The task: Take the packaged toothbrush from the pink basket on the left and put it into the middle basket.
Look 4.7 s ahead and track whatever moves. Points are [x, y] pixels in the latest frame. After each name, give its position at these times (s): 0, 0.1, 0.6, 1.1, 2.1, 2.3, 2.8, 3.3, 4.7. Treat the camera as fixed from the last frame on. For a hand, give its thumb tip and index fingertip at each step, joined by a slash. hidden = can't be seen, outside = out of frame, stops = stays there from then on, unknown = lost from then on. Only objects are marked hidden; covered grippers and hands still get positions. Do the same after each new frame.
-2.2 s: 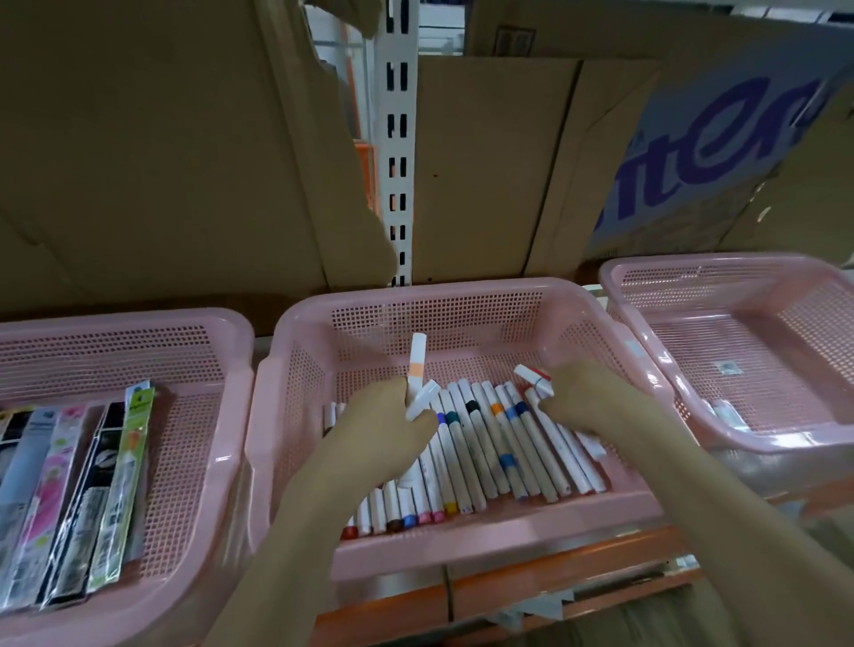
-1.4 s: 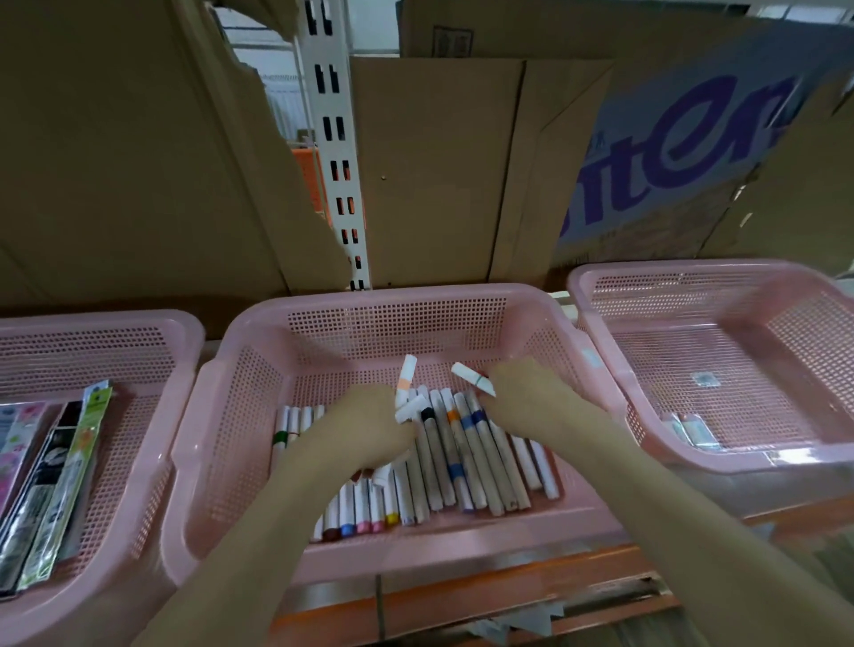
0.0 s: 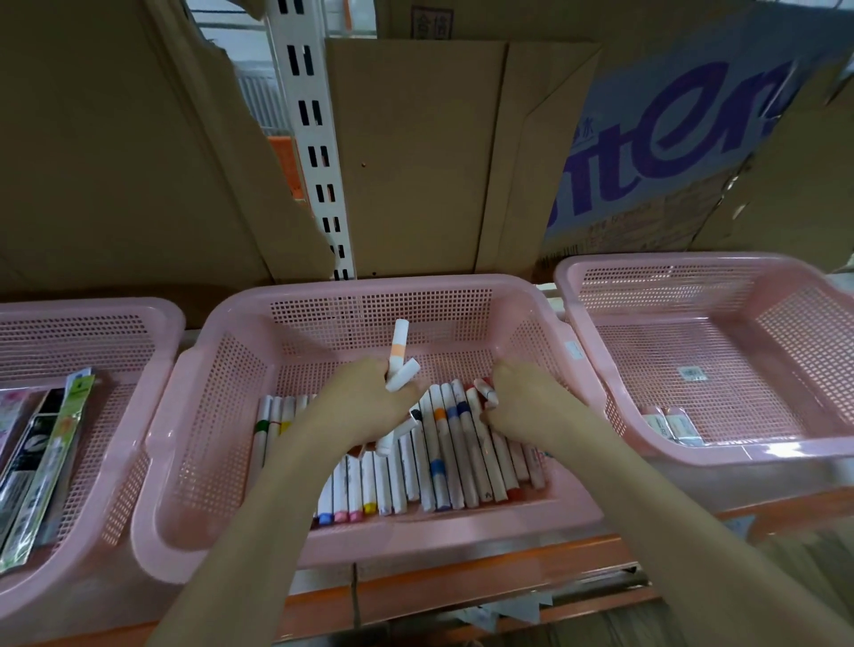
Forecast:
white marker with orange band: [398, 351] [392, 354] [375, 355] [357, 366] [339, 369] [347, 368] [308, 358] [247, 469] [247, 469]
white marker with black tip: [402, 378] [396, 383] [375, 384] [360, 395] [343, 397] [342, 403] [143, 401] [169, 421] [248, 461]
white marker with teal tip: [507, 420] [507, 413] [497, 394] [521, 430] [505, 418] stops
left hand: [421, 377]/[404, 404] [417, 377]/[398, 409] [399, 374]/[378, 413] [385, 382]/[364, 422] [368, 386]/[353, 414] [369, 394]/[354, 422] [207, 291]/[223, 345] [218, 307]/[215, 379] [161, 345]/[158, 335]
right hand: [484, 401]/[490, 392] [486, 383]/[490, 388] [485, 354]/[478, 315] [501, 389]/[492, 359] [515, 438]/[510, 440] [432, 362]/[438, 381] [325, 298]/[313, 282] [309, 383]/[317, 379] [259, 397]/[274, 387]

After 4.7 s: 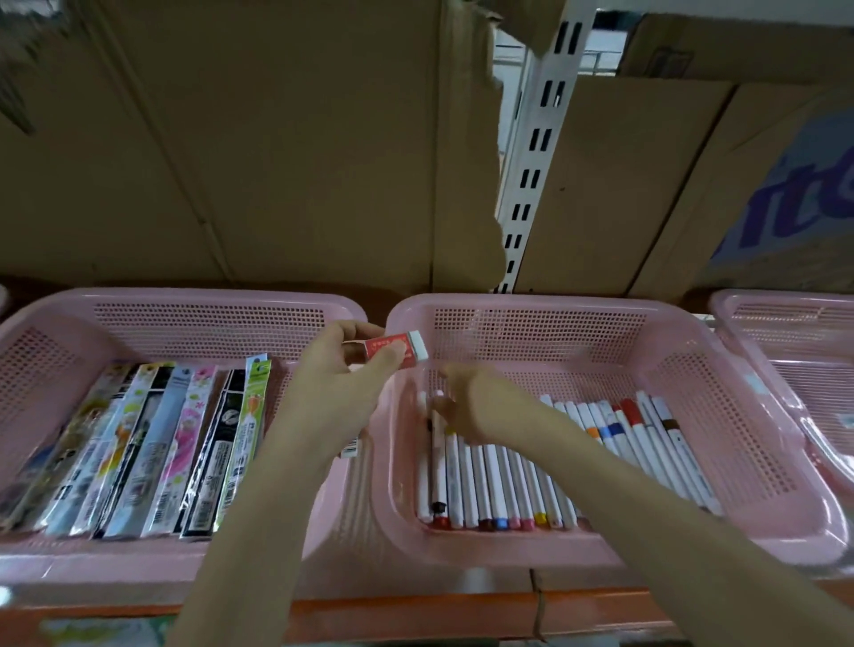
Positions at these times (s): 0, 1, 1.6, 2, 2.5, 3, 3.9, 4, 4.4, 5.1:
white marker with black tip: [438, 456] hidden hidden hidden [692, 457] hidden hidden hidden hidden hidden
red-sleeved eraser: [396, 350] outside outside outside outside hidden hidden hidden hidden hidden
red-sleeved eraser with label: [350, 447] outside outside outside outside hidden hidden hidden hidden hidden
left hand: [394, 339]/[390, 330] outside outside [838, 411]/[844, 383] [816, 378]/[818, 352] [334, 609]/[339, 571] outside outside outside outside
right hand: [435, 397]/[439, 389] outside outside outside outside [653, 578]/[629, 536] outside outside outside outside

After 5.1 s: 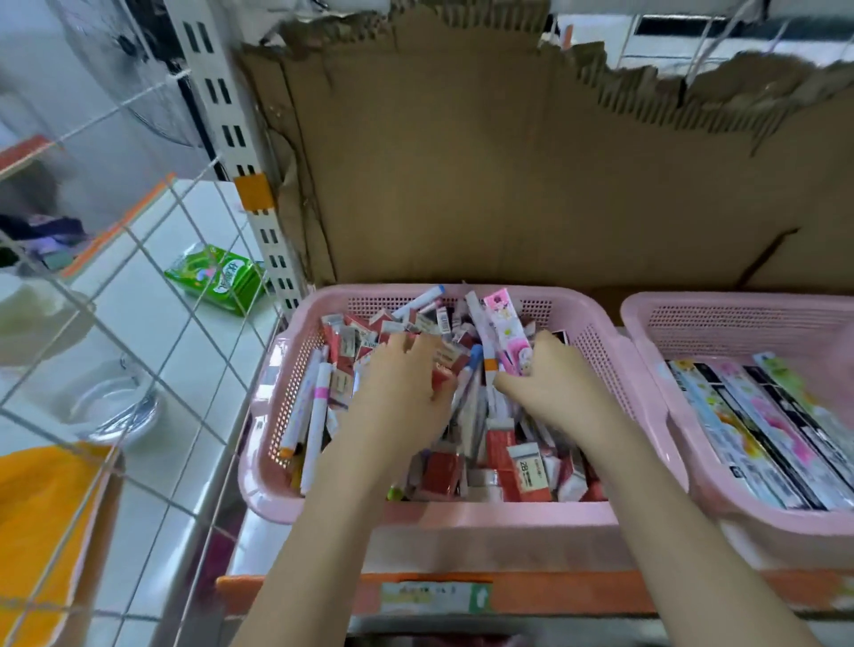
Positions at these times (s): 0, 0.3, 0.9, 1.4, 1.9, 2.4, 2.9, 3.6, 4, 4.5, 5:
white marker with light blue cap: [467, 372] [471, 373] [436, 394] [440, 405] [433, 400] [415, 371] [421, 335] [587, 332] [734, 317] outside [853, 303]
white marker with green tip: hidden hidden hidden hidden hidden hidden [390, 454] [582, 446] [683, 447] [834, 448] [804, 431]
white marker with brown tip: hidden hidden hidden hidden hidden hidden [427, 445] hidden hidden hidden [803, 464]
pair of white markers with purple and orange bands: hidden hidden hidden [523, 311] [502, 332] [507, 317] hidden hidden hidden hidden outside
pink toothbrush pack with brown bear: hidden hidden hidden hidden hidden hidden [538, 328] outside outside outside outside
bright pink floral toothbrush pack: [511, 336] [499, 343] [487, 325] [493, 276] [458, 328] [465, 310] [514, 284] [768, 275] [847, 312] outside outside
pink and white cartoon toothbrush pack: hidden hidden hidden [491, 298] [483, 346] [488, 331] [538, 320] [790, 315] outside outside outside
pale pink toothbrush pack: hidden hidden [500, 306] [496, 302] [491, 298] [486, 294] [537, 270] [770, 263] [842, 302] outside hidden
left hand: [451, 366]/[437, 328] [476, 388]/[447, 349] [438, 413]/[397, 370] [418, 414]/[387, 378] [419, 409]/[414, 349] [403, 389]/[388, 361] [409, 367]/[414, 320] [546, 376]/[536, 342] [683, 332]/[683, 271] outside [835, 307]/[842, 334]
right hand: [490, 373]/[516, 356] [487, 383]/[504, 392] [478, 371]/[514, 354] [490, 333]/[509, 343] [477, 379]/[494, 372] [482, 347]/[501, 347] [536, 349]/[546, 328] [775, 349]/[785, 334] [853, 380]/outside outside outside

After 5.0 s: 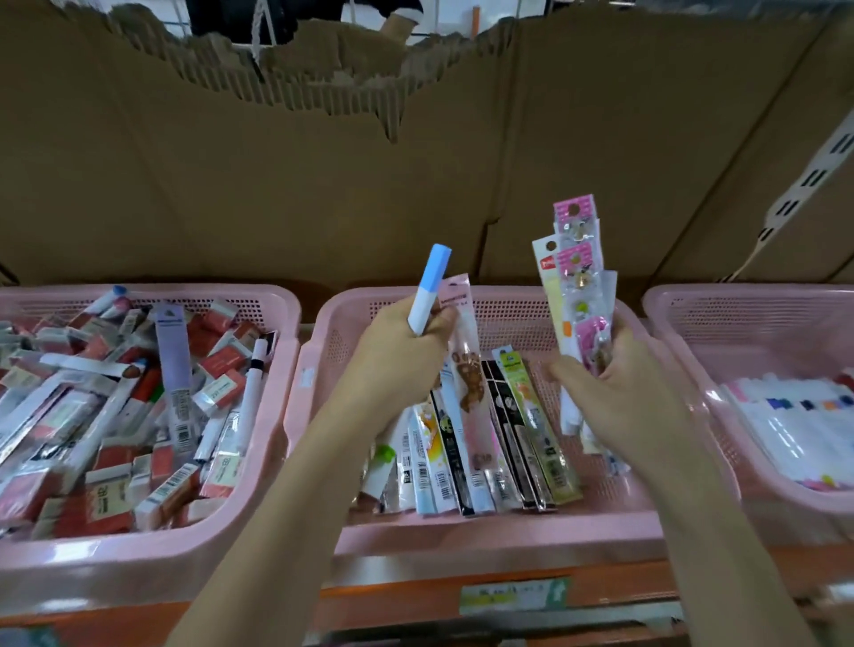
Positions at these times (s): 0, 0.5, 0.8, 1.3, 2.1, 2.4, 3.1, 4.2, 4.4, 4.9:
white marker with light blue cap: [424, 302] [568, 335] [548, 368] [564, 270] [505, 281] [533, 301] [481, 331] [521, 295] [504, 291] [554, 347]
white marker with green tip: [391, 440] [540, 425] [544, 417] [554, 396] [504, 397] [515, 396] [467, 456] [510, 416] [486, 408] [496, 426]
white marker with brown tip: [375, 478] [436, 465] [474, 457] [539, 444] [486, 425] [489, 433] [450, 478] [499, 450] [470, 439] [491, 456]
white marker with grey cap: hidden hidden hidden hidden [600, 267] [613, 283] [558, 318] [596, 326] [638, 330] [637, 345]
pair of white markers with purple and orange bands: [570, 380] [683, 354] [659, 344] [648, 332] [629, 310] [639, 322] [585, 363] [648, 368] [676, 360] [671, 360]
pink toothbrush pack with brown bear: [470, 387] [660, 414] [653, 435] [653, 435] [653, 435] [653, 435] [653, 435] [653, 435] [653, 435] hidden
bright pink floral toothbrush pack: [582, 280] [694, 268] [661, 271] [598, 308] [564, 369] [587, 385] [589, 442] [589, 442] [589, 442] hidden
pink and white cartoon toothbrush pack: [588, 340] [728, 321] [709, 315] [641, 353] [649, 400] [667, 399] [574, 385] [614, 454] [621, 467] [621, 467]
yellow toothbrush pack: [552, 293] [651, 281] [622, 273] [604, 284] [574, 302] [591, 313] [616, 451] [587, 390] [542, 381] [564, 435]
pale pink toothbrush pack: hidden hidden hidden hidden [626, 277] [639, 292] hidden [627, 338] [665, 323] [653, 318]
left hand: [451, 304]/[441, 334] [571, 350]/[555, 344] [536, 381]/[525, 368] [637, 259]/[594, 298] [543, 294]/[533, 315] [574, 310]/[560, 339] [493, 331]/[491, 295] [567, 295]/[559, 320] [545, 298]/[534, 319] [554, 361]/[534, 355]
right hand: [545, 351]/[558, 354] [667, 338]/[685, 336] [649, 337]/[657, 335] [585, 374]/[612, 364] [585, 339]/[629, 352] [609, 343]/[625, 360] [563, 374]/[560, 386] [597, 370]/[603, 375] [630, 352]/[626, 354] [625, 341]/[638, 350]

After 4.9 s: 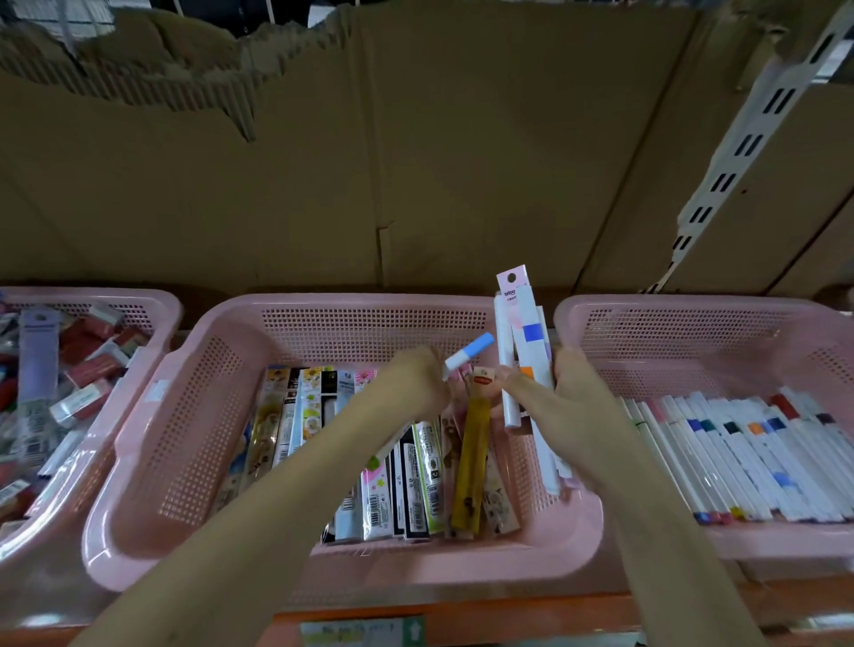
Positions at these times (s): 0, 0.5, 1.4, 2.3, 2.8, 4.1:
white marker with light blue cap: [458, 360] [386, 323] [359, 313] [365, 296] [256, 302] [719, 295]
white marker with green tip: [390, 443] [380, 443] [303, 482] [303, 441] [299, 463] [769, 482]
white marker with brown tip: [341, 480] [360, 501] hidden hidden hidden hidden
white marker with grey cap: [507, 363] [450, 382] [388, 397] [395, 373] [329, 360] [776, 377]
pair of white markers with purple and orange bands: [540, 380] [505, 388] [448, 397] [456, 377] [440, 382] outside
pale pink toothbrush pack: [524, 334] [476, 348] [405, 362] [387, 412] [435, 447] [461, 453]
left hand: [455, 375]/[440, 368] [443, 330]/[429, 357] [405, 331]/[389, 355] [413, 319]/[390, 340] [299, 282]/[294, 293] [761, 288]/[764, 285]
right hand: [497, 357]/[507, 368] [455, 375]/[456, 397] [414, 389]/[444, 420] [406, 389]/[436, 398] [444, 416]/[449, 417] [845, 359]/[822, 415]

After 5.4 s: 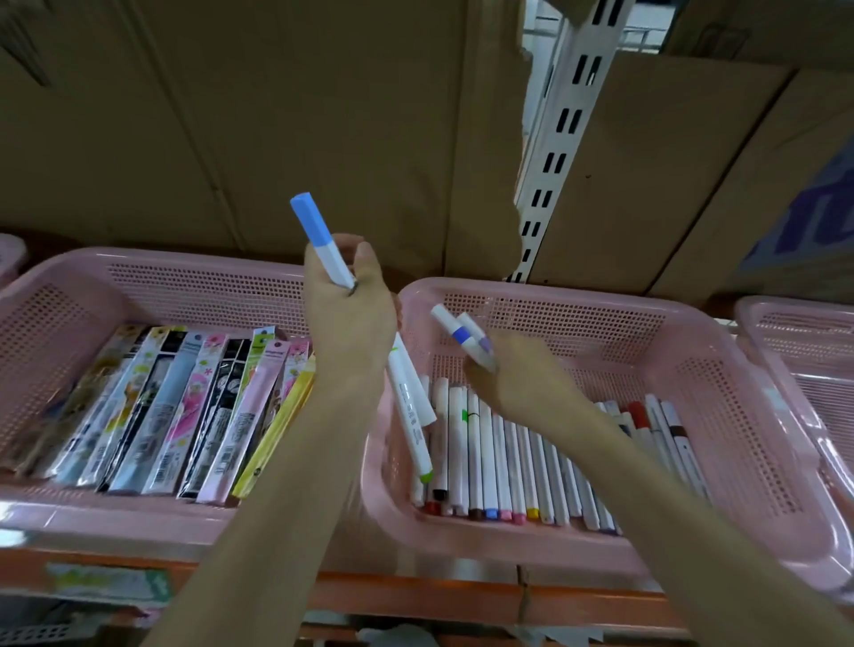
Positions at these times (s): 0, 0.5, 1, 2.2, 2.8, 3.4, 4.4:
white marker with light blue cap: [330, 256] [346, 253] [370, 274] [435, 300] [490, 361] [370, 276] [422, 295]
white marker with green tip: [408, 414] [465, 389] [461, 449] [478, 435] [472, 451] stops
white marker with grey cap: [415, 384] [445, 335] [425, 395] [403, 420] [435, 444] [442, 433] [440, 440]
pair of white markers with purple and orange bands: [470, 343] [493, 366] [482, 386] [467, 392] [558, 393] [453, 345] [507, 357]
left hand: [357, 244]/[363, 248] [374, 247]/[374, 240] [392, 285]/[403, 271] [415, 318]/[442, 285] [457, 374]/[485, 355] [387, 262]/[385, 251] [414, 295]/[436, 291]
right hand: [468, 358]/[476, 367] [465, 391]/[499, 404] [478, 414]/[479, 417] [470, 425]/[480, 429] [553, 423]/[553, 433] [448, 368]/[465, 374] [490, 376]/[505, 376]

